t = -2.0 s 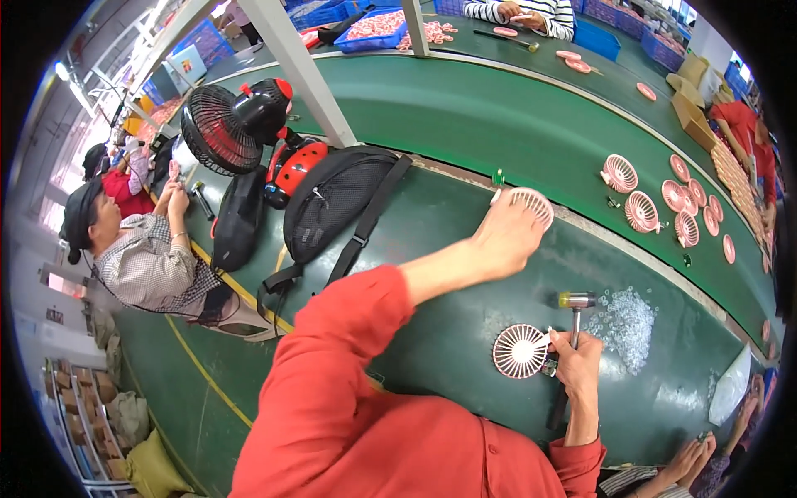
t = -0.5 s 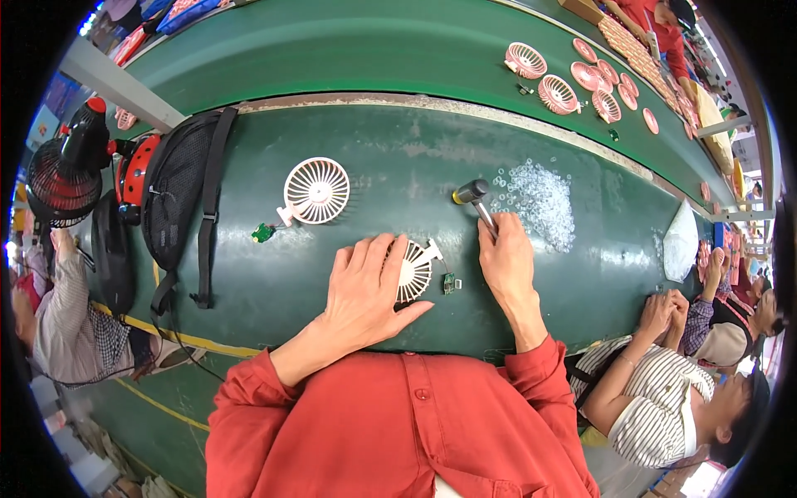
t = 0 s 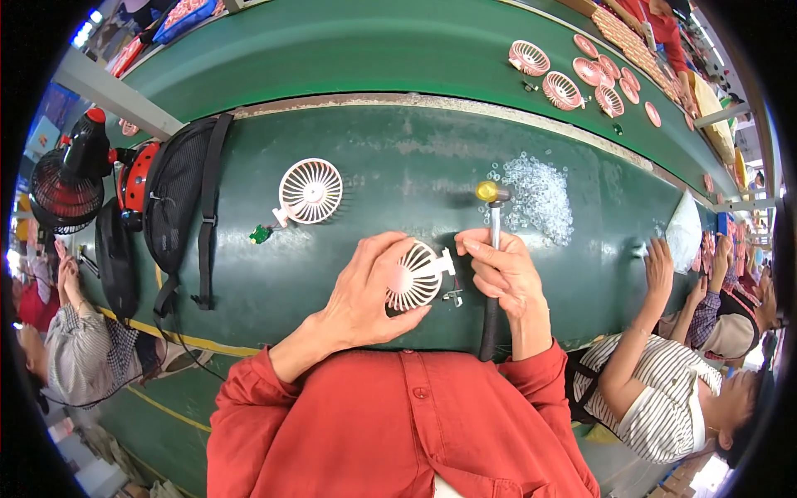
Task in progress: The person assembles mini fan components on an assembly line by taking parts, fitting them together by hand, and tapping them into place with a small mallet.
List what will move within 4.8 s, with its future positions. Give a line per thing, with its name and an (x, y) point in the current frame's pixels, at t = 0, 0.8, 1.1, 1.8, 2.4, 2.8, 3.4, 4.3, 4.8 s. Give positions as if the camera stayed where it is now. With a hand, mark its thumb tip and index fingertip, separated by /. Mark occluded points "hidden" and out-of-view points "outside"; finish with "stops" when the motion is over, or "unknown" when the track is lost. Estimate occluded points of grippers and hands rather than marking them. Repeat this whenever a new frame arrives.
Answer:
small mallet with yellow and black head: (494, 222) (491, 226) (486, 242) (560, 260) (432, 229) (487, 210) (467, 185) (448, 249) (410, 276)
pink fan housing with circuit board: (411, 275) (420, 274) (422, 274) (347, 68) stops
pink fan housing with circuit board: (310, 190) (310, 190) (310, 190) (310, 190) (396, 248) (436, 233) (419, 223) (413, 211) (414, 225)
left hand: (418, 301)/(410, 241) (431, 300)/(424, 235) (428, 298)/(423, 233) (370, 152)/(349, 110) (405, 234)/(390, 195) (402, 245)/(402, 233) (420, 247)/(434, 251) (411, 242)/(407, 229) (403, 242)/(414, 255)
right hand: (472, 241)/(463, 242) (467, 243)/(452, 245) (454, 258)/(453, 242) (533, 236)/(524, 234) (416, 248)/(424, 255) (467, 221)/(456, 227) (446, 199)/(441, 204) (448, 273)/(448, 249) (423, 283)/(416, 261)

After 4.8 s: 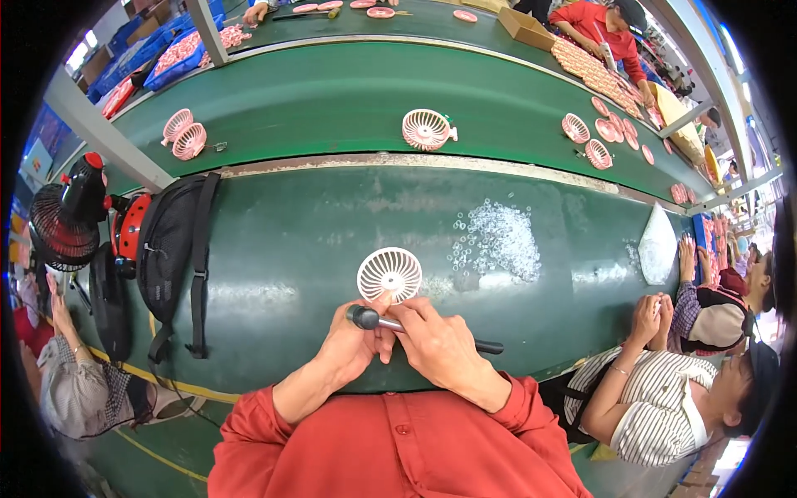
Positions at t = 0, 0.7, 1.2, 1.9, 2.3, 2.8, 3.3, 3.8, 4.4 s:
small mallet with yellow and black head: (391, 325) (434, 268) (436, 295) (465, 262) (471, 264) (457, 270) (459, 279) (520, 272) (494, 267)
pink fan housing with circuit board: (390, 278) (382, 299) (381, 296) (374, 306) (384, 313) (396, 317) (390, 307) (371, 151) (423, 110)
pink fan housing with circuit board: (189, 141) (189, 141) (189, 141) (189, 141) (189, 141) (189, 141) (189, 141) (189, 141) (325, 169)
left hand: (382, 294)/(393, 306) (400, 329)/(402, 304) (395, 328)/(400, 306) (402, 334)/(384, 284) (399, 337)/(390, 284) (411, 341)/(402, 286) (410, 335)/(392, 273) (373, 169)/(362, 135) (334, 215)/(341, 192)
right hand: (403, 331)/(395, 311) (431, 281)/(443, 286) (451, 306)/(452, 294) (462, 272)/(472, 273) (450, 285)/(440, 285) (440, 285)/(425, 296) (426, 298)/(424, 286) (484, 270)/(482, 269) (464, 274)/(455, 259)

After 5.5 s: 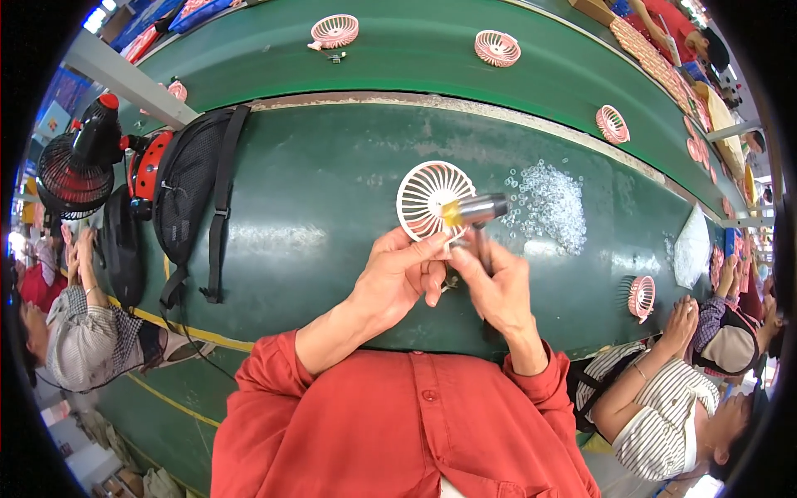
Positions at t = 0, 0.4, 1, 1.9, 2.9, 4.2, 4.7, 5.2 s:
small mallet with yellow and black head: (479, 238) (484, 251) (464, 272) (483, 226) (504, 203) (505, 236) (517, 229) (541, 234)
pink fan housing with circuit board: (436, 202) (440, 199) (427, 222) (419, 251) (412, 260) (449, 279) (448, 257) (392, 32)
left hand: (437, 234)/(452, 232) (437, 234)/(445, 227) (441, 243)/(442, 244) (436, 280)/(442, 255) (433, 288)/(423, 233) (442, 298)/(441, 234) (445, 285)/(432, 210) (353, 86)/(341, 59)
right hand: (454, 255)/(455, 237) (465, 276)/(468, 255) (457, 280)/(462, 262) (475, 244)/(487, 242) (504, 219)/(509, 214) (475, 260)/(467, 248) (480, 252)/(475, 241) (509, 240)/(508, 232)

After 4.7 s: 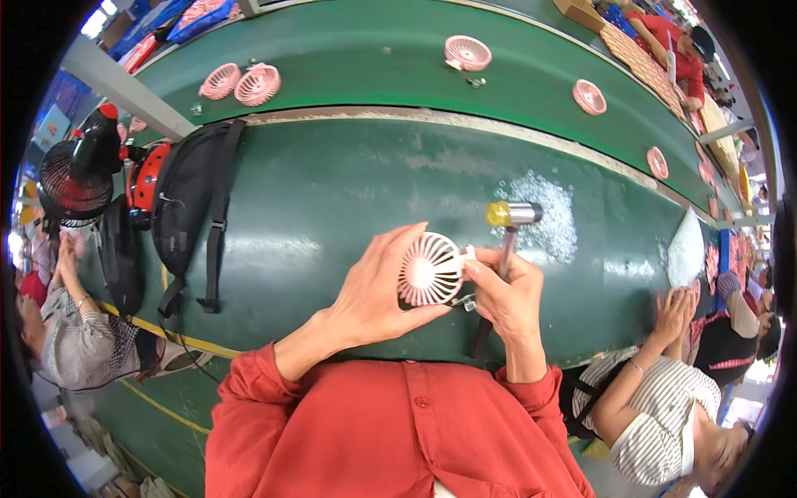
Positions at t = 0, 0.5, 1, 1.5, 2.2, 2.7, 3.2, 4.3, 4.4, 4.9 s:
small mallet with yellow and black head: (508, 242) (532, 247) (499, 248) (489, 236) (477, 211) (460, 261) (453, 267) (509, 235) (521, 219) (483, 233)
pink fan housing with circuit board: (430, 269) (473, 69) stops
pink fan housing with circuit board: (258, 85) (258, 85) (315, 101) (431, 259) (430, 255) (402, 217) (405, 221) (383, 281) (393, 284) (395, 252)
left hand: (437, 298)/(423, 224) (349, 103)/(337, 76) (349, 117)/(336, 121) (413, 234)/(422, 222) (433, 266)/(445, 277) (414, 247)/(431, 249) (415, 251)/(415, 235) (422, 266)/(425, 271) (434, 286)/(430, 275) (419, 292)/(424, 268)
right hand: (471, 264)/(466, 254) (501, 253)/(499, 245) (473, 258)/(464, 250) (471, 253)/(472, 272) (472, 218)/(467, 250) (440, 272)/(435, 263) (447, 294)/(452, 268) (472, 254)/(474, 251) (482, 245)/(482, 243) (482, 253)/(489, 237)

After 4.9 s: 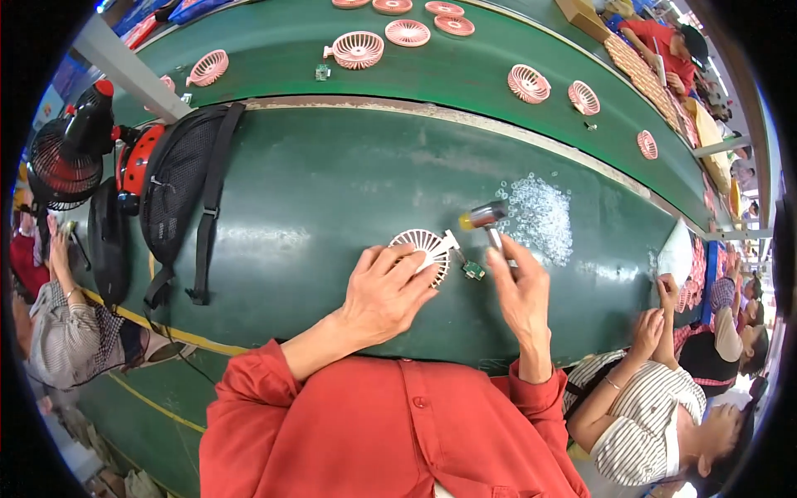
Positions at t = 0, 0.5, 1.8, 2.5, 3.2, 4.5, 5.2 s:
small mallet with yellow and black head: (493, 237) (519, 242) (500, 244) (497, 260) (551, 279) (538, 269) (500, 229)
pink fan housing with circuit board: (418, 258) (425, 274) (453, 294) (449, 292) (389, 66) (437, 40) (437, 40)
pink fan housing with circuit board: (166, 86) (166, 86) (166, 86) (166, 86) (166, 86) (291, 92) (449, 238)
left hand: (427, 293)/(435, 270) (420, 306)/(429, 280) (440, 317)/(446, 257) (438, 313)/(444, 253) (378, 111)/(370, 73) (296, 76)/(283, 91) (389, 214)/(394, 210)
right hand: (492, 257)/(499, 241) (509, 253)/(516, 258) (480, 262)/(467, 268) (467, 279)/(463, 265) (523, 268)/(525, 271) (508, 256)/(496, 253) (476, 240)/(477, 259)

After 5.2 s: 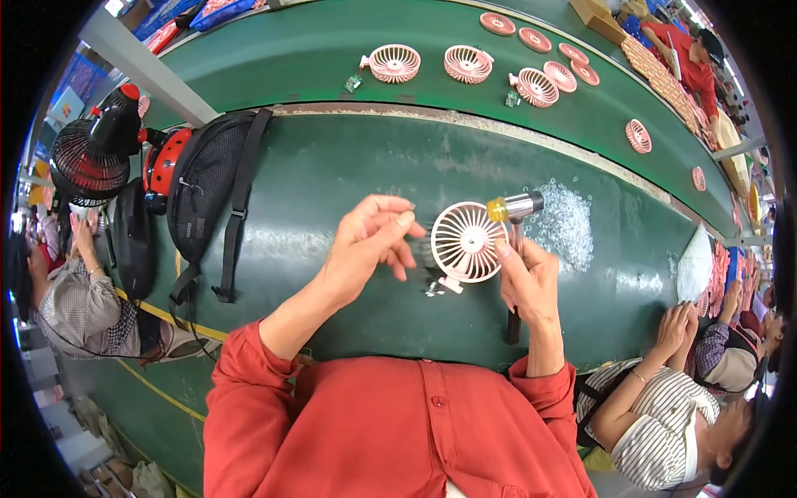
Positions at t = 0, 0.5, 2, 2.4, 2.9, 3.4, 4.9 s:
small mallet with yellow and black head: (517, 233) (500, 222) (478, 263) (500, 260) (460, 291) (531, 225) (507, 225)
pink fan housing with circuit board: (468, 242) (453, 244) (432, 221) (451, 231) (447, 234) (433, 267) (419, 255)
left hand: (408, 217)/(414, 213) (444, 256)/(462, 265) (432, 244)/(445, 240) (443, 255)/(440, 244) (450, 246)/(459, 266) (454, 301)/(454, 274) (431, 288)/(430, 250)
right hand: (494, 243)/(495, 263) (481, 233)/(484, 256) (463, 293)/(471, 260) (478, 286)/(484, 270) (460, 296)/(457, 275) (491, 245)/(490, 248) (510, 236)/(517, 236)

